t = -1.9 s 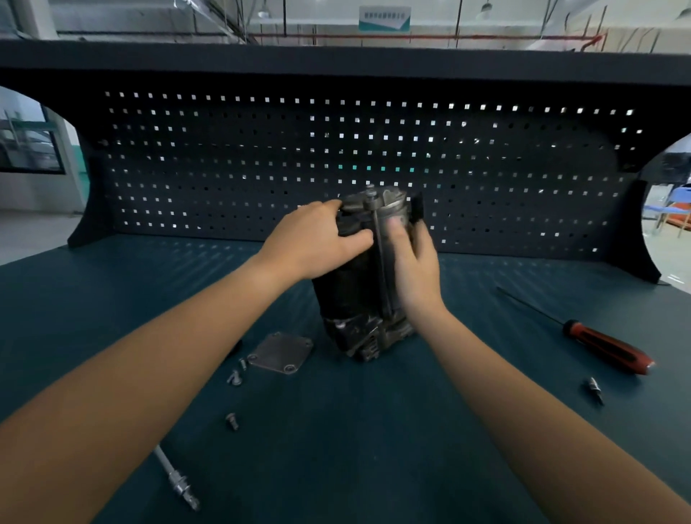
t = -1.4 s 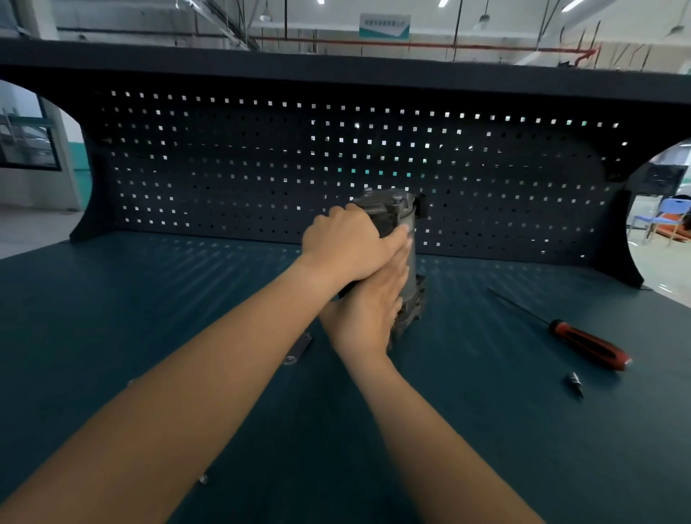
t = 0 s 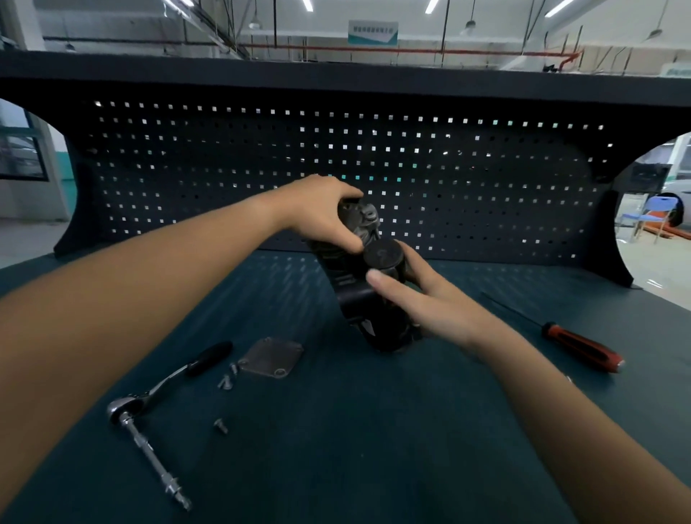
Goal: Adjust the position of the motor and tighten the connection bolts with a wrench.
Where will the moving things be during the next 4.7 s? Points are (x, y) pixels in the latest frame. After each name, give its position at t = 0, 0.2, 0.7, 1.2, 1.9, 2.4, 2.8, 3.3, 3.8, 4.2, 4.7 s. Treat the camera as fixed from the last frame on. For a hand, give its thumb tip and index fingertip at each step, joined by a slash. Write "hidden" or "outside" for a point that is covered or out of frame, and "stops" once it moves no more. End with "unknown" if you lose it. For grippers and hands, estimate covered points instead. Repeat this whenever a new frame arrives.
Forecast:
gray and black motor assembly: (365, 276) (358, 282) (350, 322) (399, 376) (413, 370) (401, 370) stops
left hand: (364, 244)/(365, 184) (355, 255)/(353, 187) (346, 331)/(324, 242) (371, 420)/(363, 339) (404, 428)/(406, 393) (408, 427)/(397, 399) (407, 437)/(408, 397) (411, 448)/(419, 376) (405, 445)/(424, 363) (408, 437)/(430, 373) (249, 359)/(253, 321)
right hand: (363, 273)/(370, 244) (351, 269)/(375, 273) (349, 349)/(362, 322) (412, 430)/(412, 373) (441, 345)/(408, 330) (436, 349)/(406, 334) (432, 349)/(402, 334) (426, 344)/(397, 338) (428, 346)/(399, 331) (432, 347)/(399, 326) (378, 423)/(375, 348)

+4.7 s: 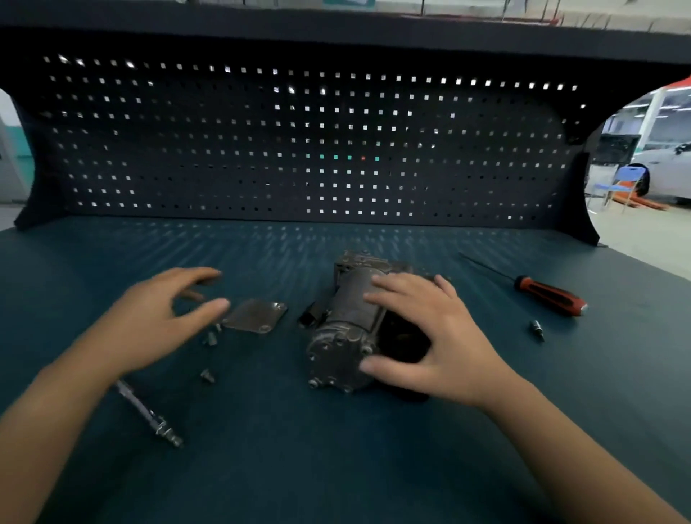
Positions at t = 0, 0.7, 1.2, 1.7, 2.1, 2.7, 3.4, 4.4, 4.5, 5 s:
ratchet wrench with extension bar: (125, 390) (67, 388) (80, 371) (76, 378) (65, 354) outside outside outside outside outside
left hand: (231, 309)/(234, 276) (174, 433)/(159, 427) (73, 405)/(73, 378) (61, 313)/(79, 331) outside outside/(38, 433) outside outside/(52, 493) outside/(67, 520) (208, 434)/(190, 521)
right hand: (359, 357)/(356, 293) (352, 355)/(359, 307) (366, 365)/(362, 297) (367, 369)/(366, 279) (415, 281)/(419, 257) (200, 460)/(199, 466) (271, 429)/(244, 420) outside/(230, 485) outside/(236, 522) (248, 503)/(256, 467)

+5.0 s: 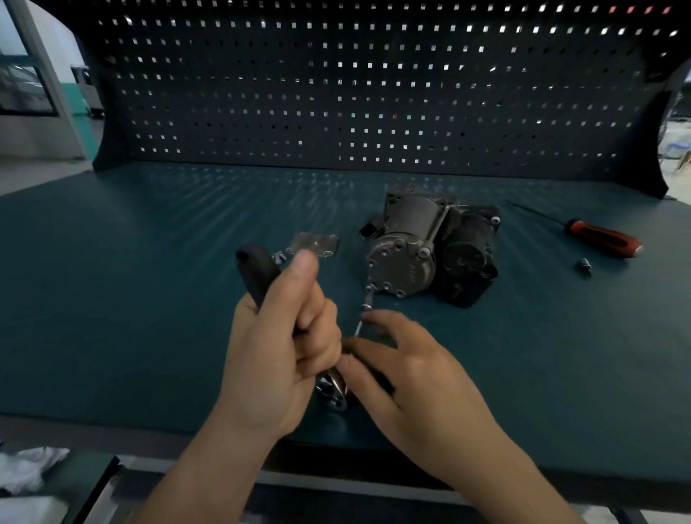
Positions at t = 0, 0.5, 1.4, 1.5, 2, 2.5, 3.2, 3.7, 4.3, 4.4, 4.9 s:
ratchet wrench with extension bar: (333, 389) (334, 387) (334, 387) (329, 381) (318, 380) (320, 373) (340, 357) (300, 364) (419, 333) (440, 360) (318, 366)
left hand: (316, 257)/(298, 328) (278, 240)/(284, 314) (274, 238)/(285, 308) (282, 233)/(300, 284) (505, 412)/(436, 389) (227, 224)/(276, 278) (297, 232)/(317, 285) (480, 427)/(415, 394) (461, 294)/(432, 333) (499, 366)/(442, 354) (213, 201)/(272, 254)
right hand: (328, 347)/(323, 342) (334, 367)/(321, 339) (329, 369)/(323, 345) (340, 345)/(341, 342) (394, 257)/(401, 214) (396, 252)/(407, 220) (396, 251)/(410, 224) (395, 249)/(408, 220) (398, 252)/(414, 225) stops

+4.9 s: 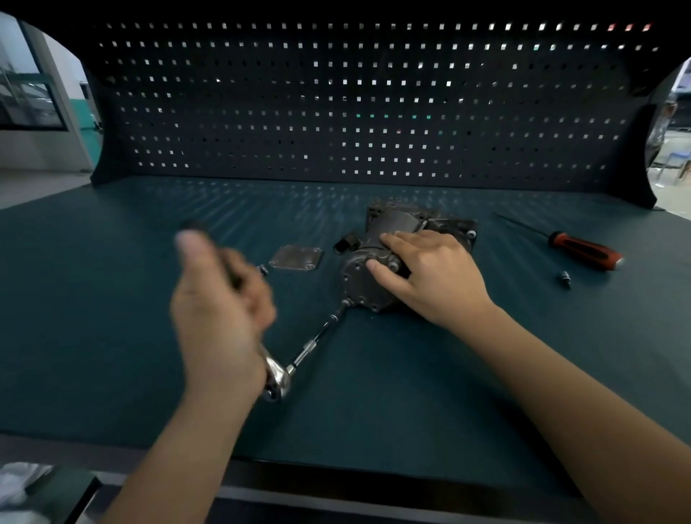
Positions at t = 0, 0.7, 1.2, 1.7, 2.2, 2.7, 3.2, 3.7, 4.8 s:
ratchet wrench with extension bar: (274, 380) (262, 383) (257, 379) (377, 350) (269, 390) (287, 400) (305, 411) (262, 386) (178, 369)
left hand: (172, 222)/(231, 271) (162, 306)/(157, 308) (241, 230)/(267, 267) (447, 360)/(416, 363) (124, 275)/(165, 286) (333, 274)/(340, 291) (515, 462)/(463, 435) (133, 279)/(167, 295) (176, 214)/(192, 253)
right hand: (371, 266)/(389, 240) (370, 263)/(387, 237) (371, 265)/(386, 236) (371, 264)/(386, 238) (371, 264)/(383, 234) (371, 265)/(383, 235) (373, 265)/(384, 236) (371, 263)/(383, 234) (422, 238)/(412, 229)

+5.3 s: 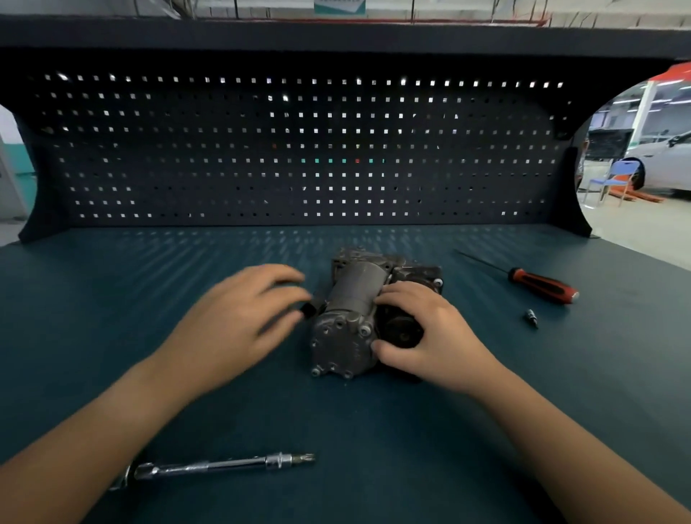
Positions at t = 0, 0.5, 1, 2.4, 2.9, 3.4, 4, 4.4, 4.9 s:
left hand: (299, 314)/(300, 303) (377, 341)/(373, 346) (375, 342)/(377, 338) (377, 341)/(381, 327) (365, 334)/(343, 340) (376, 346)/(363, 343) (371, 364)/(349, 300) (337, 332)/(316, 321) (322, 320)/(310, 324)
right hand: (370, 343)/(366, 299) (372, 337)/(369, 306) (386, 330)/(360, 282) (411, 286)/(399, 297) (411, 286)/(409, 303) (402, 292)/(372, 285) (395, 274)/(395, 253) (393, 375)/(380, 286) (380, 343)/(386, 285)

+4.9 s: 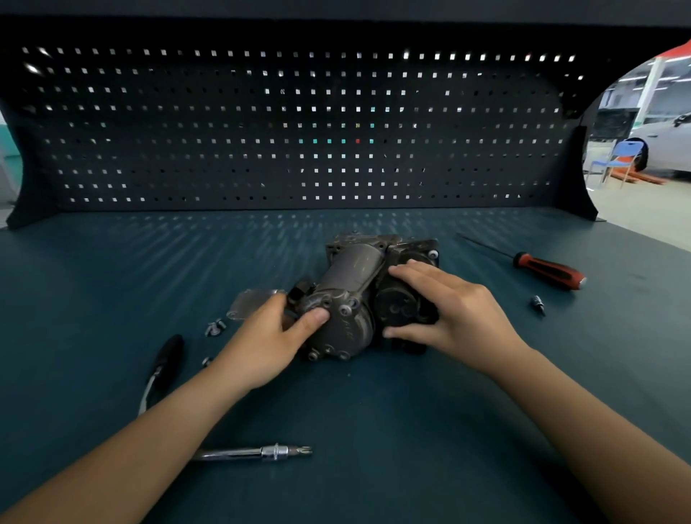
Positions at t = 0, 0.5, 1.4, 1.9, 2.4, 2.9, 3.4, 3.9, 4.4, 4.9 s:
left hand: (324, 308)/(311, 313) (340, 318)/(301, 244) (351, 312)/(366, 301) (356, 316)/(366, 309) (362, 312)/(365, 306) (365, 316)/(373, 304) (362, 310)/(371, 305) (358, 315)/(373, 303) (362, 314)/(375, 295) (380, 340)/(377, 277)
right hand: (385, 332)/(391, 272) (379, 331)/(386, 272) (381, 337)/(387, 279) (384, 346)/(394, 288) (368, 291)/(368, 285) (372, 286)/(372, 288) (373, 287)/(356, 274) (374, 287)/(357, 276) (372, 282)/(355, 269) (372, 287)/(379, 243)

